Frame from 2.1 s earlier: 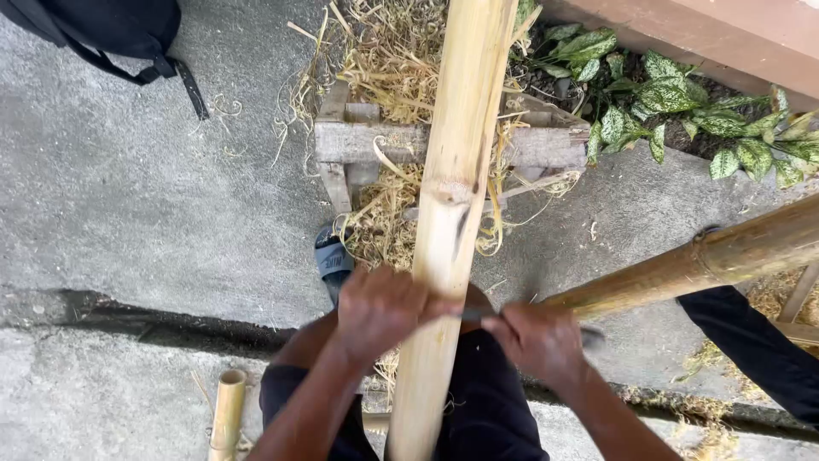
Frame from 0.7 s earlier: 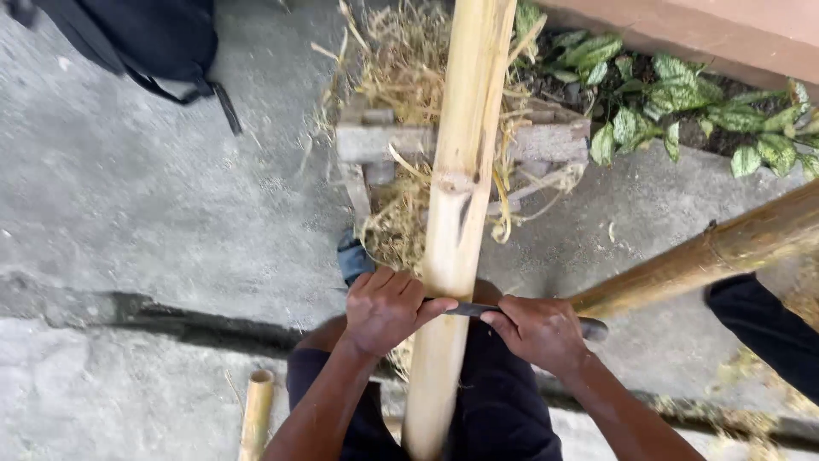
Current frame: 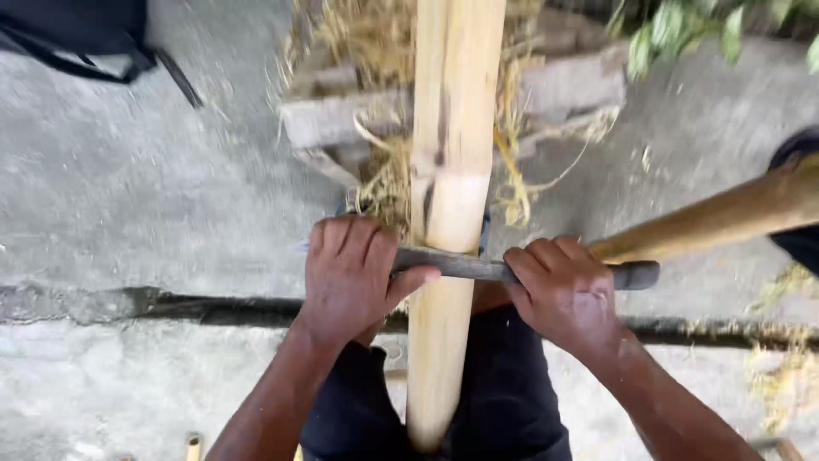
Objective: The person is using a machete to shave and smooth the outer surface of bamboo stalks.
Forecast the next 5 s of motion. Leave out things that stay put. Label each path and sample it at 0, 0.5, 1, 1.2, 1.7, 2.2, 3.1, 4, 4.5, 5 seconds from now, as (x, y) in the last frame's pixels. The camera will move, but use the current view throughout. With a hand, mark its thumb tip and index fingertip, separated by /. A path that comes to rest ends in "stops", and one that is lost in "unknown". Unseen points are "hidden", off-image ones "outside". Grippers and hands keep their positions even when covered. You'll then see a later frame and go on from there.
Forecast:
machete: (473, 268) (474, 168) (483, 90) outside hidden hidden hidden outside outside outside
left hand: (435, 286)/(394, 251) (419, 131)/(372, 167) (424, 51)/(368, 103) outside/(357, 18) unknown
right hand: (509, 291)/(513, 277) (509, 178)/(523, 182) (518, 105)/(534, 109) (529, 31)/(542, 42) unknown

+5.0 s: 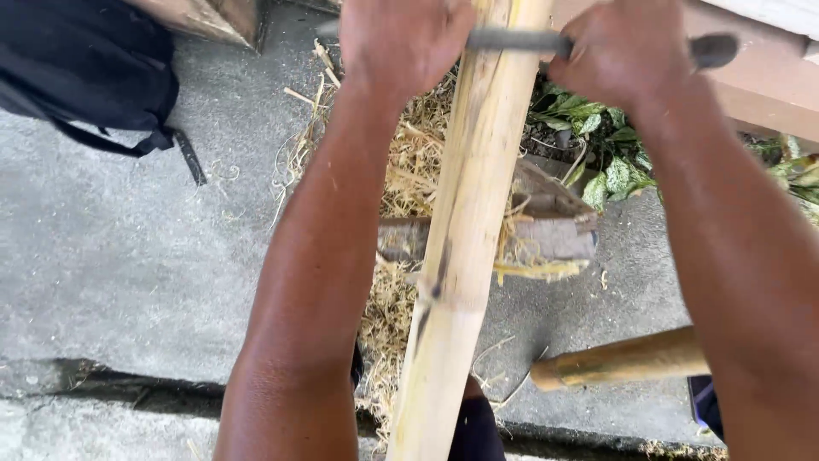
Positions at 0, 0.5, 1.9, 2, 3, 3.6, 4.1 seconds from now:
machete: (525, 41) (470, 302) (529, 209) (568, 176) (547, 87) (482, 182) (630, 255)
pale shaved bamboo pole: (463, 250) (463, 250) (463, 250) (472, 256) (470, 225) (456, 236) (449, 267)
right hand: (554, 74)/(573, 63) (496, 314)/(512, 310) (559, 244)/(572, 246) (582, 223)/(588, 222) (566, 164)/(568, 196) (525, 233)/(536, 251) (631, 306)/(628, 328)

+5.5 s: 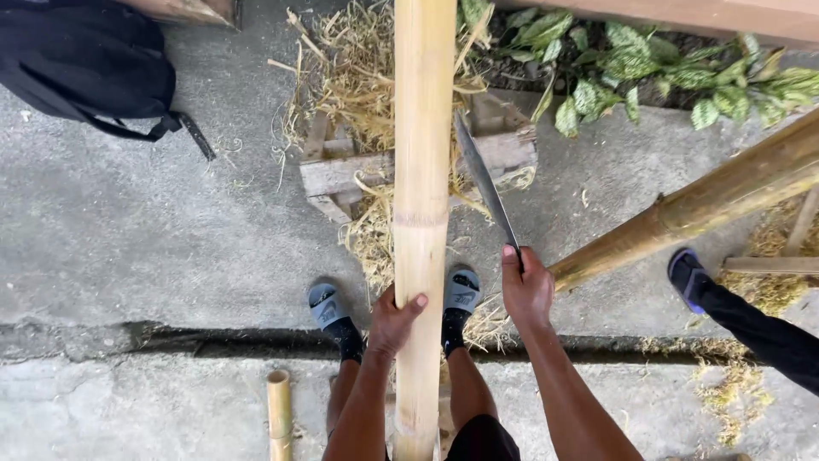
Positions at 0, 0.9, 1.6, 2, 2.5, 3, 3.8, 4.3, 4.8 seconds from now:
machete: (495, 209) (444, 194) (430, 193) (420, 275) (439, 255) (455, 265) (432, 289) (430, 272) (435, 257)
pale shaved bamboo pole: (421, 199) (418, 197) (419, 181) (416, 186) (415, 184) (421, 203) (414, 189) (423, 192) (423, 192)
left hand: (427, 298)/(413, 291) (443, 297)/(393, 286) (441, 294)/(404, 284) (440, 303)/(408, 296) (437, 310)/(407, 302) (434, 317)/(405, 305) (420, 314)/(392, 297) (390, 187)/(382, 213) (401, 176)/(393, 192)
right hand: (507, 251)/(510, 268) (468, 227)/(471, 243) (455, 225)/(470, 237) (436, 290)/(450, 282) (448, 281)/(457, 290) (455, 291)/(464, 300) (434, 312)/(452, 313) (450, 312)/(466, 310) (456, 289)/(466, 290)

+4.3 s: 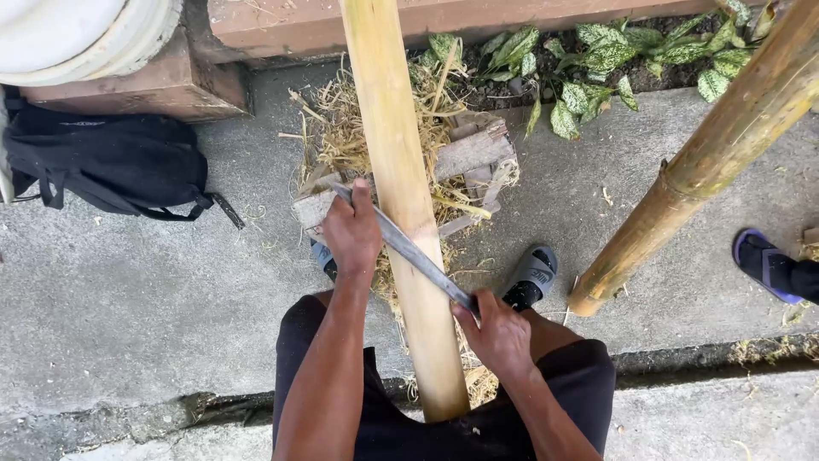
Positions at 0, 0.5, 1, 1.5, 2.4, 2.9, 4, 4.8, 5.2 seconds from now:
machete: (422, 264) (428, 251) (422, 241) (420, 245) (431, 257) (431, 259) (436, 258) stops
left hand: (363, 182)/(365, 213) (369, 169)/(371, 191) (372, 160)/(374, 185) (374, 167)/(375, 190) (401, 182)/(374, 173) (399, 182)/(371, 174) (402, 181)/(373, 171) (422, 180)/(375, 173) (424, 182)/(374, 174)
right hand: (453, 305)/(473, 303) (464, 287)/(475, 287) (458, 285)/(467, 285) (459, 293)/(465, 298) (452, 306)/(457, 310) (454, 305)/(460, 309) (459, 309)/(472, 319) (458, 310)/(470, 321) (460, 313)/(465, 321)

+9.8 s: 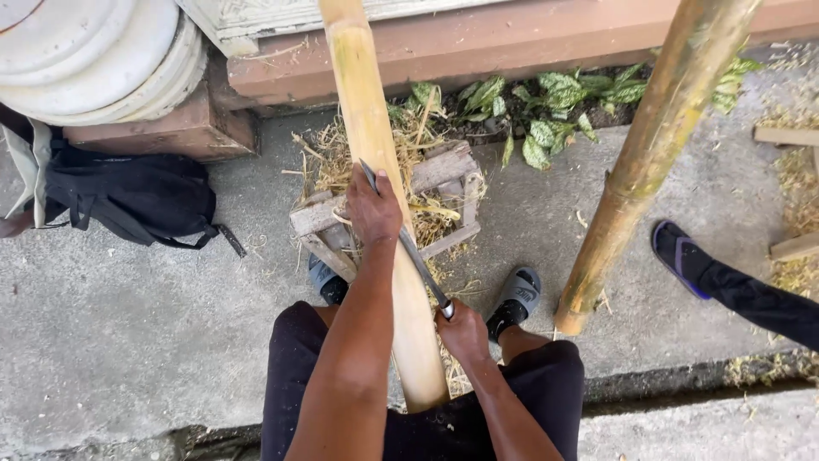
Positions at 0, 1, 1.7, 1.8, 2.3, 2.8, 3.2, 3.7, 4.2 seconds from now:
machete: (411, 248) (407, 247) (408, 231) (409, 226) (408, 235) (406, 234) (405, 246) (410, 221) (409, 229)
left hand: (381, 172)/(353, 165) (381, 170)/(356, 162) (387, 158)/(353, 147) (386, 157)/(354, 146) (390, 158)/(346, 152) (387, 160)/(352, 156) (390, 177)/(347, 172) (397, 157)/(357, 160) (398, 160)/(353, 152)
right hand: (441, 312)/(446, 321) (441, 304)/(447, 312) (436, 292)/(444, 298) (435, 293)/(440, 298) (434, 295)/(441, 303) (440, 300)/(441, 305) (435, 301)/(443, 305) (441, 293)/(444, 302) (435, 298)/(437, 305)

